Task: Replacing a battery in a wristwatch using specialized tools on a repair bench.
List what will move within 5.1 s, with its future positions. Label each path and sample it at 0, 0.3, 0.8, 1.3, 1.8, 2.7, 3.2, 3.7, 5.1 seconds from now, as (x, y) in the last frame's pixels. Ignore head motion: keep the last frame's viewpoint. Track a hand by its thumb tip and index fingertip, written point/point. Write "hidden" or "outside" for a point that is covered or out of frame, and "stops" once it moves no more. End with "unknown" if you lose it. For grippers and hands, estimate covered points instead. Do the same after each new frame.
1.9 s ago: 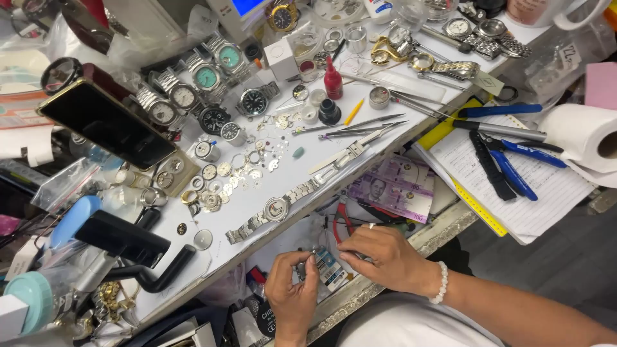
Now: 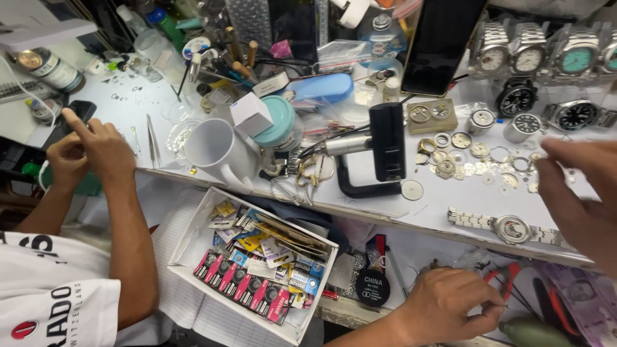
small glass vial: (391, 93) (391, 93) (405, 164) (422, 253) outside outside outside (460, 317) (532, 335)
white vial cap: (392, 82) (392, 82) (410, 158) (432, 254) outside outside outside outside hidden
left hand: (496, 299)/(497, 304) (487, 290)/(486, 296) (486, 285)/(485, 291) (446, 257)/(445, 252) (427, 331)/(424, 328) (459, 322)/(457, 316) (480, 295)/(477, 297) (474, 279)/(474, 281) (540, 288)/(537, 290)
right hand: (544, 164)/(546, 144) (406, 80)/(393, 65) (398, 81)/(395, 82) (466, 164)/(475, 179) outside outside outside outside outside

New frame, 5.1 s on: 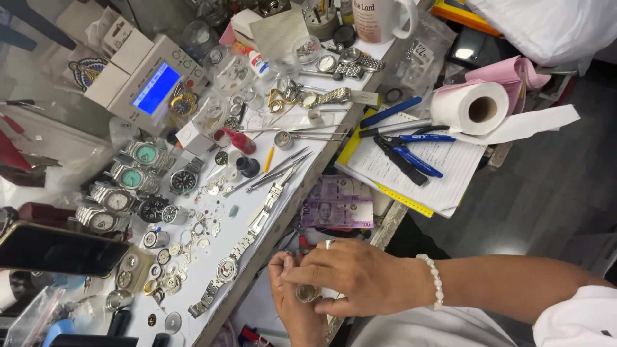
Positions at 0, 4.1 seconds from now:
left hand: (285, 261)/(290, 260) (337, 242)/(329, 234)
right hand: (313, 306)/(286, 276) (178, 314)/(159, 335)

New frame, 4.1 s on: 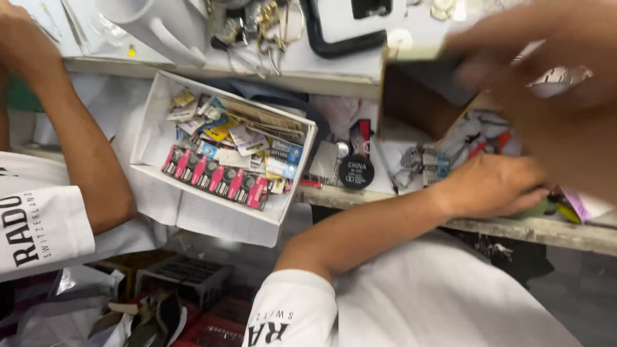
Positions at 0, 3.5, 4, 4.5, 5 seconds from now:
left hand: (541, 192)/(548, 178) (521, 143)/(526, 139) (526, 147)/(527, 144) (521, 145)/(523, 143) (522, 145)/(529, 138)
right hand: (490, 57)/(456, 48) outside (538, 188)/(545, 186) (537, 188)/(542, 185) (521, 191)/(527, 186)

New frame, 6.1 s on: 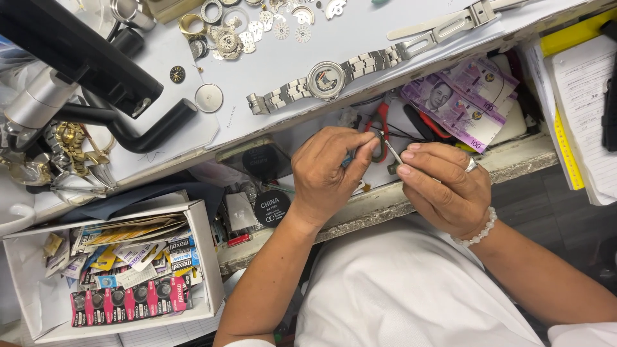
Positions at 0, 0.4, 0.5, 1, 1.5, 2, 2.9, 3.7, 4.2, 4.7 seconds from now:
thin metal watchmaker's tool: (396, 156) (397, 157) (395, 158) (393, 156) (392, 155) (392, 160) (393, 154) (394, 154) outside hidden
right hand: (403, 169)/(397, 171) (402, 171)/(398, 174) (401, 171)/(396, 174) (400, 170)/(393, 171) (397, 169)/(392, 171) (396, 175)/(393, 175) (399, 168)/(393, 168) (404, 166)/(399, 165) outside (513, 28)/(511, 18)

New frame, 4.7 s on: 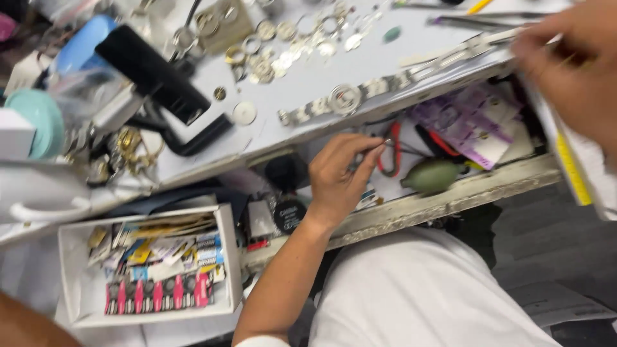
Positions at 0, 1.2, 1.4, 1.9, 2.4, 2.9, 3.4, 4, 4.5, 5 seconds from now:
silver wristwatch with link bracelet: (344, 98) (344, 98) (344, 98) (344, 98) (344, 98) (344, 101) (346, 102) (372, 128) (390, 148) (392, 159)
tiny watch crown and stem: (389, 142) (411, 168) (413, 169) (367, 134) (355, 126) (351, 120) (352, 118) (383, 143) hidden hidden
left hand: (381, 147)/(379, 141) (402, 175)/(377, 137) (403, 175)/(373, 139) (324, 124)/(323, 51) (323, 124)/(327, 62) (324, 124)/(327, 66) (333, 125)/(337, 60) (365, 144)/(372, 92) (387, 159)/(395, 123) (398, 175)/(394, 127)
right hand: (506, 57)/(504, 49) (413, 174)/(421, 165) (414, 175)/(422, 168) (367, 130)/(376, 135) (355, 122)/(361, 129) (353, 117)/(359, 122) (352, 113)/(359, 119) (386, 144)/(392, 140) (403, 161)/(412, 158) (406, 181)/(413, 185)

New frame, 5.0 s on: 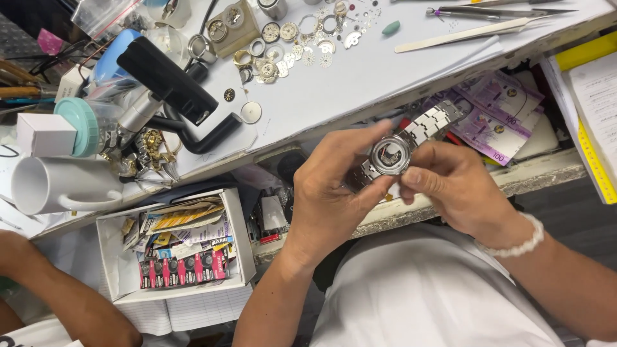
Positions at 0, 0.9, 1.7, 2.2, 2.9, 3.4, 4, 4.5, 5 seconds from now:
silver wristwatch with link bracelet: (390, 155) (352, 93) stops
round steel watch case back: (251, 113) (251, 113) (251, 107) (284, 147) (324, 197) (344, 188) (368, 178) stops
long steel tweezers: (468, 35) (468, 35) (468, 35) (468, 35) (468, 35) (468, 35) (454, 168) (442, 200) (445, 214)
left hand: (393, 170)/(382, 123) (331, 101)/(334, 99) (262, 136)/(250, 105) (308, 168)/(305, 169) (324, 196)/(322, 183) (346, 191)/(339, 172) (365, 181)/(360, 165) stops
right hand: (407, 177)/(415, 181) (389, 93)/(371, 85) (386, 98)/(379, 94) (458, 164)/(453, 156) (415, 120)/(410, 125) (504, 26)/(497, 9) (452, 164)/(476, 158) (416, 187)/(419, 176) (408, 194)/(411, 181)

